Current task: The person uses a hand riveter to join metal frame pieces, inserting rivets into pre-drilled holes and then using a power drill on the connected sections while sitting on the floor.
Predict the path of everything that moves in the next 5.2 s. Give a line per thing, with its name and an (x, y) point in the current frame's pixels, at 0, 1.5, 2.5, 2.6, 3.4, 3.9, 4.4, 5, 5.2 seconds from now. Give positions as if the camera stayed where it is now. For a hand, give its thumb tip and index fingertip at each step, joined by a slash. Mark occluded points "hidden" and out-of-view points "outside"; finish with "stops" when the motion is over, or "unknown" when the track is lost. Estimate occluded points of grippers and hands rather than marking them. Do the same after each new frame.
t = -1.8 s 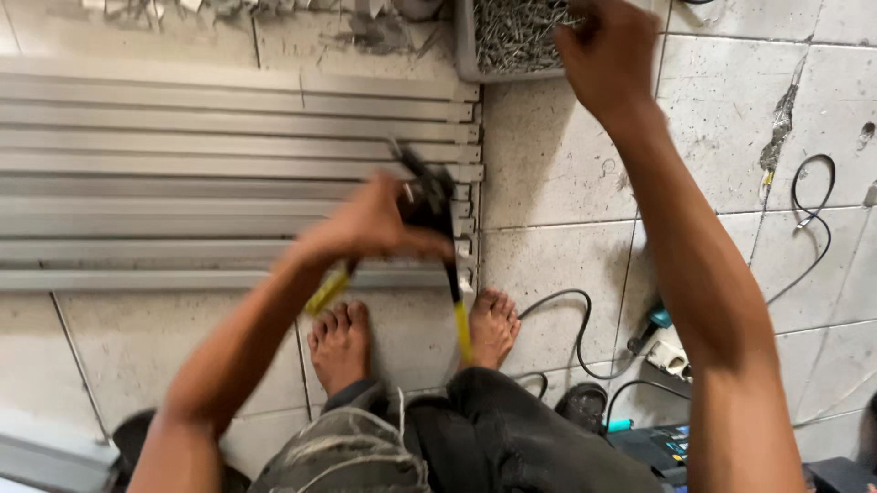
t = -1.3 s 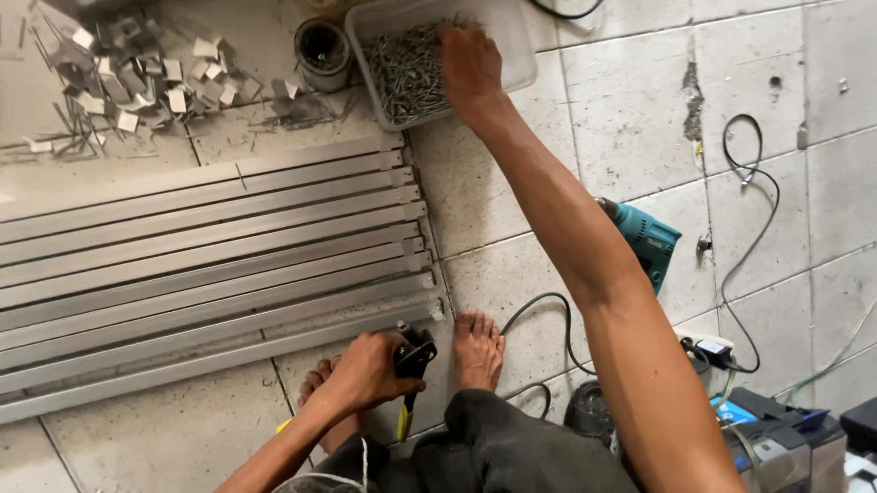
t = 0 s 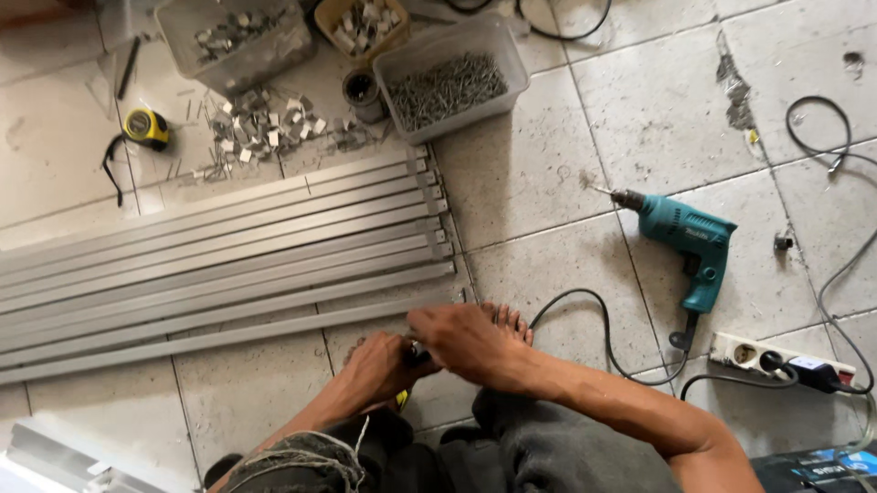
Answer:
black hand riveter with yellow grips: (414, 359) (493, 273) (487, 266) (485, 263) (488, 269) (498, 284) (497, 282) (502, 287) (494, 288)
long aluminum bar: (226, 292) (226, 292) (283, 268) (283, 268) (256, 287) (201, 304) (210, 301) (222, 306) (228, 305)
left hand: (440, 372)/(410, 372) (450, 248)/(438, 249) (450, 250)/(442, 250) (451, 250)/(442, 249) (451, 224)/(487, 250) (446, 240)/(482, 260) (447, 239)/(484, 261) (446, 241)/(486, 266) (452, 245)/(471, 271)
right hand: (408, 343)/(418, 316) (482, 281)/(500, 275) (481, 276)/(498, 269) (484, 278)/(500, 265) (480, 276)/(474, 221) (511, 316)/(530, 322) (504, 316)/(525, 334) (516, 318)/(533, 320) (509, 310)/(512, 315)

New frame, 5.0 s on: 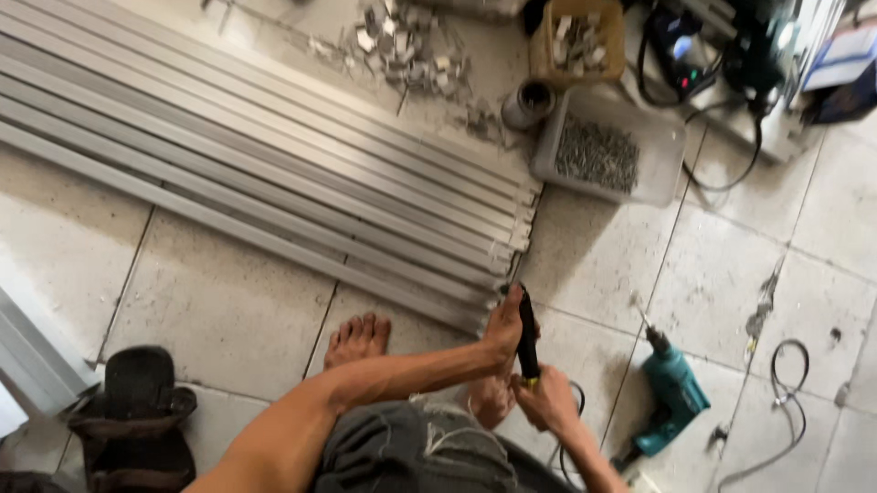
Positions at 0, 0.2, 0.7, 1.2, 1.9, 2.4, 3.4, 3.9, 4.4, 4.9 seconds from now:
black hand riveter with yellow grips: (528, 349) (530, 351) (523, 345) (539, 278) (466, 300) (442, 334) (510, 343) (551, 343) (541, 327) (532, 321)
long aluminum bar: (254, 193) (253, 193) (262, 192) (331, 216) stops
long aluminum bar: (254, 175) (254, 175) (254, 175) (254, 175) (254, 175) (254, 175) (254, 175) (254, 175) (316, 204) (319, 209)
left hand: (515, 284)/(534, 327) (514, 289)/(514, 320) (517, 283)/(532, 316) (556, 298)/(536, 294) (470, 328)/(444, 309) (446, 356)/(428, 337) (543, 352)/(544, 305) (487, 277)/(491, 257) (491, 276)/(504, 261) (488, 269)/(507, 242)
right hand: (515, 378)/(527, 387) (535, 380)/(532, 384) (506, 374)/(516, 381) (546, 359)/(548, 379) (569, 159)/(568, 156) (564, 242)/(576, 229) (465, 372)/(478, 324) (528, 353)/(537, 345) (533, 332)/(539, 340) (525, 322)/(530, 325)

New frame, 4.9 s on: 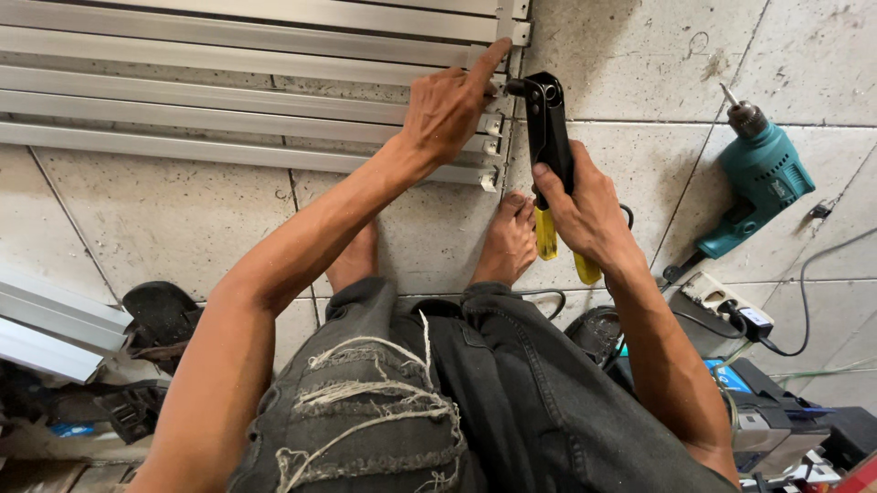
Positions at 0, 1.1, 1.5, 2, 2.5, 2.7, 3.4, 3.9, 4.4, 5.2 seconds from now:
black hand riveter with yellow grips: (552, 162) (558, 163) (564, 157) (554, 172) (554, 169) (551, 172) (558, 182) (522, 125) (445, 224) (436, 250)
long aluminum bar: (247, 66) (230, 66) (223, 66) (216, 69) (225, 65) (216, 69) (207, 89) stops
small metal angle bracket: (495, 89) (490, 87) (493, 92) (496, 97) (495, 106) (494, 108) (493, 121) stops
left hand: (487, 90)/(503, 41) (517, 81)/(558, 135) (525, 92)/(552, 131) (526, 89)/(561, 132) (524, 94)/(557, 134) (523, 87)/(559, 133) (583, 112)/(582, 147) (518, 171)/(493, 132) (443, 254)/(423, 227) (450, 275)/(421, 250)
right hand: (541, 169)/(552, 166) (547, 216)/(560, 215) (562, 226)/(580, 204) (535, 226)/(557, 231) (537, 211)/(552, 214) (519, 229)/(547, 224) (524, 228)/(535, 236) outside unknown

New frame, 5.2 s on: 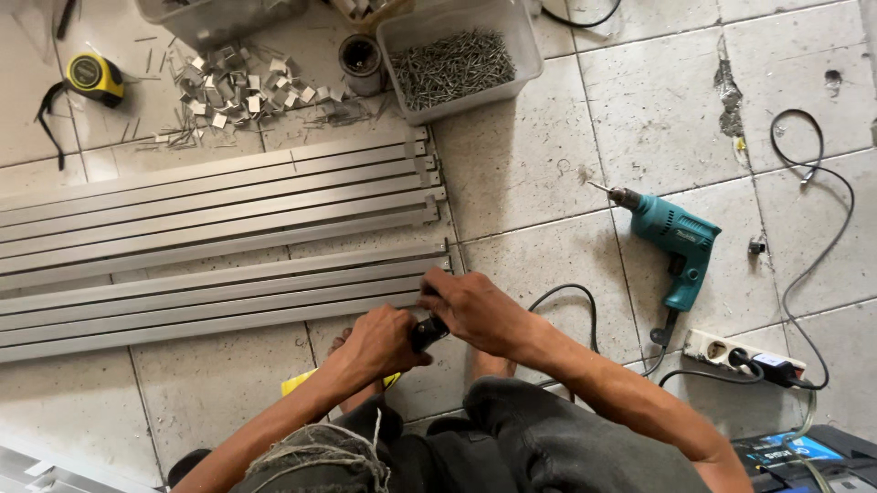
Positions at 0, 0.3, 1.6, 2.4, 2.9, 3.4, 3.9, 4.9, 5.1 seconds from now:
black hand riveter with yellow grips: (415, 338) (415, 331) (495, 257) (489, 251) (484, 252) (480, 240) (486, 253) (492, 268) (491, 269)
long aluminum bar: (226, 244) (226, 244) (226, 244) (266, 233) (272, 238) (235, 248) (186, 265) (229, 252) (240, 251)
left hand: (430, 356)/(405, 343) (435, 351)/(406, 343) (420, 218)/(414, 209) (440, 231)/(434, 224) (421, 226)/(433, 210) (432, 217)/(429, 205) (451, 208)/(485, 225) (457, 221)/(493, 242) (456, 223)/(486, 243)
right hand: (421, 297)/(429, 293) (420, 298)/(427, 295) (480, 263)/(489, 257) (477, 257)/(488, 252) (474, 261)/(490, 254) (470, 253)/(484, 236) (471, 274)/(480, 214) (497, 317)/(515, 311) (494, 304)/(504, 291)

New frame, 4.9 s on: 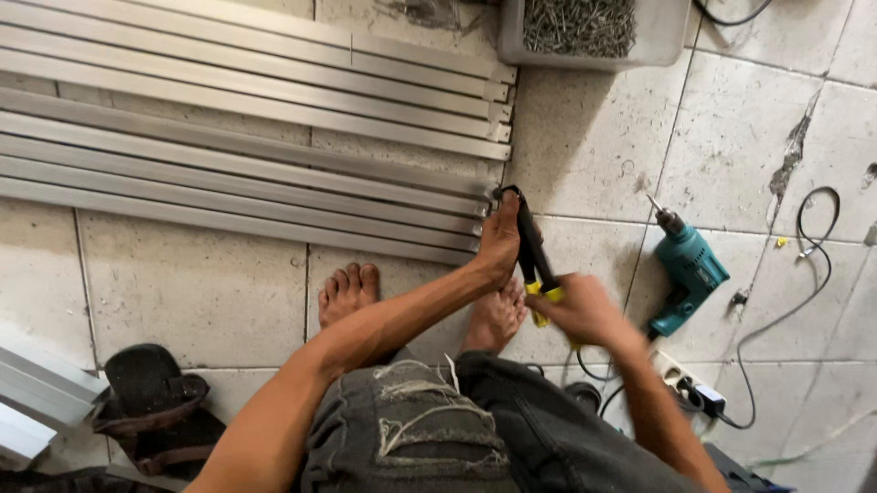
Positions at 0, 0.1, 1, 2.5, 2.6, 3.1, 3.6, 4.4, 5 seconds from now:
black hand riveter with yellow grips: (532, 253) (533, 256) (532, 261) (448, 289) (449, 288) (443, 297) (467, 266) (593, 252) (576, 246)
long aluminum bar: (247, 140) (258, 141) (280, 154) (290, 153) stops
small metal angle bracket: hidden hidden hidden (482, 167) (482, 167) (482, 167) hidden hidden (452, 166)
silver blind rivet: hidden hidden hidden hidden hidden (494, 283) (431, 223) (566, 177) (541, 176)
left hand: (513, 192)/(538, 226) (510, 194)/(529, 223) (518, 200)/(540, 236) (454, 310)/(438, 289) (453, 307)/(437, 284) (435, 313)/(427, 296) (513, 291)/(473, 260) (471, 178)/(474, 182) (445, 172)/(455, 160)
right hand: (525, 306)/(536, 302) (533, 296)/(539, 283) (506, 298)/(527, 300) unknown

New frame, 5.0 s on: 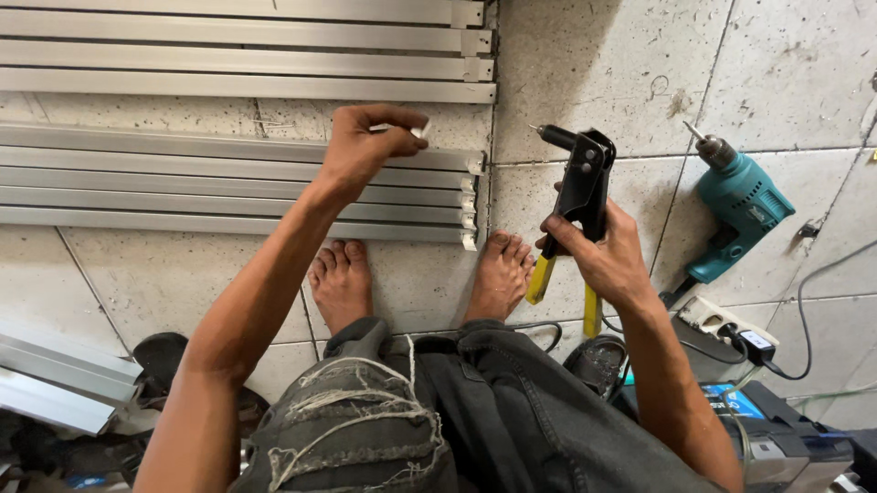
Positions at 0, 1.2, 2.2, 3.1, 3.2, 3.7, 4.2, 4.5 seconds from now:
black hand riveter with yellow grips: (578, 212) (544, 161) (535, 161) (536, 175) (550, 169) (536, 179) (543, 196) (473, 148)
long aluminum bar: (240, 86) (251, 89) (242, 93) (230, 96) (226, 87) (232, 92) (207, 109) (207, 109)
small metal angle bracket: (419, 130) (480, 92) hidden (473, 101) (482, 95) (480, 102) (476, 117) hidden
silver blind rivet: (533, 127) (486, 97) hidden hidden hidden hidden hidden hidden
left hand: (415, 137)/(426, 119) (488, 103)/(481, 100) (509, 108)/(530, 117) (517, 102)/(546, 133) (516, 100)/(540, 137) (514, 105)/(541, 137) (531, 123)/(554, 165) (512, 181)/(483, 170)
right hand: (544, 221)/(556, 191) (524, 163)/(545, 143) (519, 160)/(544, 73) (521, 237)/(542, 237) (532, 224)/(547, 229) (511, 240)/(541, 226) (527, 243)/(538, 249) (520, 266)/(527, 260)

